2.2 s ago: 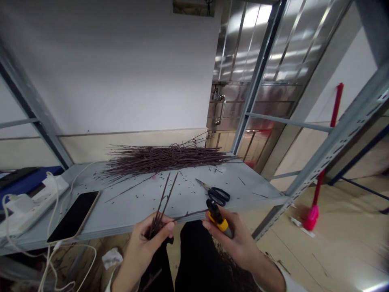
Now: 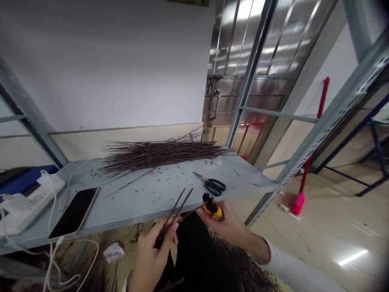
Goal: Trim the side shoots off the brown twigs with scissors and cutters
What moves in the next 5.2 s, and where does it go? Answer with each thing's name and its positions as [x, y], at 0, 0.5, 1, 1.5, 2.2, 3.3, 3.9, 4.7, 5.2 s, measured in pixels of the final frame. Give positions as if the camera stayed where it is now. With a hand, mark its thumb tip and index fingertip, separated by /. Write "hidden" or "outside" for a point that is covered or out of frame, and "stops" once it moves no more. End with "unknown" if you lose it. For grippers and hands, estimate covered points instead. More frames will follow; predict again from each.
small bunch of brown twigs: [165, 230] [161, 228] [163, 228] [168, 225] [156, 210] [167, 230] [153, 237] [156, 226] [158, 223]
yellow-handled cutters: [213, 209] [210, 213] [212, 213] [212, 192] [200, 229] [207, 228] [213, 223] [202, 213] [201, 216]
left hand: [174, 224]/[179, 224] [173, 217]/[177, 222] [176, 223]/[179, 227] [182, 220]/[183, 224] [166, 202]/[170, 206] [171, 226]/[177, 219] [162, 224]/[166, 224] [172, 219]/[171, 232] [172, 218]/[172, 231]
right hand: [198, 208]/[205, 218] [194, 215]/[200, 222] [195, 212]/[203, 221] [209, 182]/[210, 190] [180, 240]/[195, 240] [189, 220]/[202, 230] [196, 217]/[202, 222] [185, 219]/[189, 223] [185, 220]/[189, 226]

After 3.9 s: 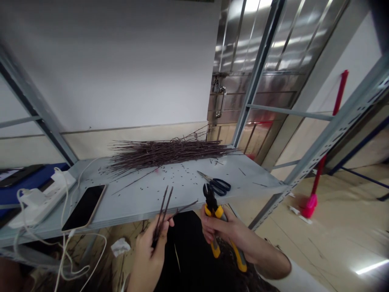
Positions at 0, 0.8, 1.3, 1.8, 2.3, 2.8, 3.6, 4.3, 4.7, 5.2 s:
small bunch of brown twigs: [157, 234] [160, 223] [162, 220] [168, 226] [157, 226] [155, 225] [157, 226] [162, 228] [165, 230] [166, 228]
yellow-handled cutters: [218, 222] [206, 211] [204, 214] hidden hidden [211, 195] [217, 200] [214, 201] [212, 207] [211, 206]
left hand: [167, 222]/[170, 222] [176, 217]/[176, 230] [177, 216]/[176, 229] [182, 218]/[183, 228] [172, 216]/[174, 224] [170, 219]/[173, 229] [170, 221]/[166, 235] [173, 232]/[166, 241] [176, 234]/[170, 246] [177, 235]/[172, 246]
right hand: [200, 216]/[206, 221] [189, 217]/[193, 221] [189, 219]/[193, 224] [205, 192]/[204, 195] [215, 188]/[219, 193] [213, 195]/[212, 195] [216, 187]/[215, 193] [214, 192]/[210, 194] [208, 193]/[205, 197] [210, 196]/[206, 197]

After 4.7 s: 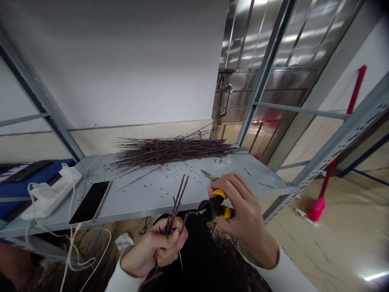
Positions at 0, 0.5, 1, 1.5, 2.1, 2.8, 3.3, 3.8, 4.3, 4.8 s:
small bunch of brown twigs: [169, 227] [170, 226] [165, 224] [166, 221] [166, 218] [158, 214] [160, 217] [162, 218] stops
yellow-handled cutters: [219, 206] [218, 205] [234, 171] [235, 177] [240, 180] stops
blue-handled scissors: [211, 178] [211, 178] [211, 178] [211, 178] [215, 180] hidden [200, 183] [203, 187] [204, 193] [204, 195]
left hand: [180, 232]/[174, 243] [182, 233]/[176, 243] [173, 235]/[165, 239] [164, 239]/[158, 235] [163, 233]/[157, 233] [174, 205]/[173, 218] [176, 211]/[173, 223] [179, 212]/[174, 225] [178, 214]/[176, 227] [175, 217]/[175, 231]
right hand: [214, 192]/[211, 196] [215, 195]/[211, 195] [233, 172]/[235, 173] [226, 175]/[234, 176] [220, 186]/[220, 184] [204, 185]/[215, 177] [197, 195]/[212, 175] [197, 192]/[210, 181] [194, 199]/[207, 188] [190, 205]/[207, 190]

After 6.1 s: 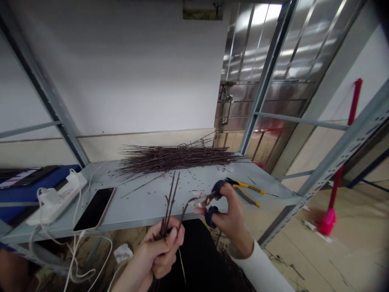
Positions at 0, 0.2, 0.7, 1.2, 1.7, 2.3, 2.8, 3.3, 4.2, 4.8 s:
blue-handled scissors: [210, 200] [212, 200] [214, 199] [208, 203] [202, 205] [224, 198] [216, 207] [211, 218] stops
left hand: [179, 226]/[177, 240] [180, 225]/[178, 240] [184, 222]/[177, 236] [184, 220]/[178, 234] [184, 221]/[180, 233] [183, 220]/[178, 232] [179, 213]/[179, 224] [178, 214]/[179, 224] [173, 218]/[177, 219] [174, 217]/[178, 219]
right hand: [200, 200]/[213, 197] [204, 199]/[214, 197] [200, 200]/[213, 198] [196, 209]/[204, 194] [190, 210]/[200, 199] [210, 196]/[216, 199] [206, 221]/[207, 207] [221, 240]/[202, 231] [217, 240]/[207, 235] [220, 244]/[205, 240]

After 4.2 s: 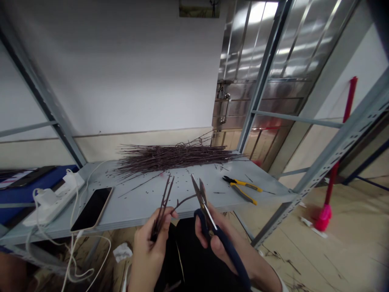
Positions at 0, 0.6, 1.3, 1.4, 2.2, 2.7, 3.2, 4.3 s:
small bunch of brown twigs: [157, 227] [156, 228] [156, 230] [156, 230] [155, 231] [149, 230] [116, 233] [139, 223]
blue-handled scissors: [207, 217] [208, 218] [209, 222] [209, 222] [207, 221] [219, 217] hidden [205, 188]
left hand: [170, 216]/[174, 218] [170, 216]/[174, 218] [169, 216]/[173, 218] [169, 217]/[173, 217] [165, 221]/[171, 213] [166, 220]/[169, 219] [136, 224]/[136, 231] [157, 207]/[158, 217]
right hand: [210, 237]/[202, 232] [213, 241]/[200, 237] [218, 249]/[199, 241] [216, 250]/[199, 241] [196, 241]/[202, 235] [205, 223]/[217, 222] unknown

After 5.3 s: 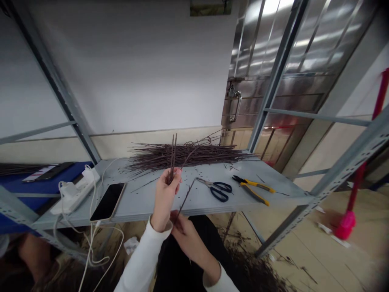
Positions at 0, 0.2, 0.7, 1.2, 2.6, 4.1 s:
small bunch of brown twigs: [172, 182] [178, 195] [182, 185] [182, 191] [176, 207] [188, 209]
left hand: [184, 170]/[182, 172] [173, 176]/[173, 167] [162, 224]/[151, 205] [175, 232]/[177, 227] [173, 246]/[175, 244] [182, 248]/[186, 265]
right hand: [165, 224]/[164, 219] [175, 205]/[172, 206] [189, 154]/[184, 156] [186, 184]/[187, 176] [192, 202]/[186, 207] [200, 203]/[200, 207]

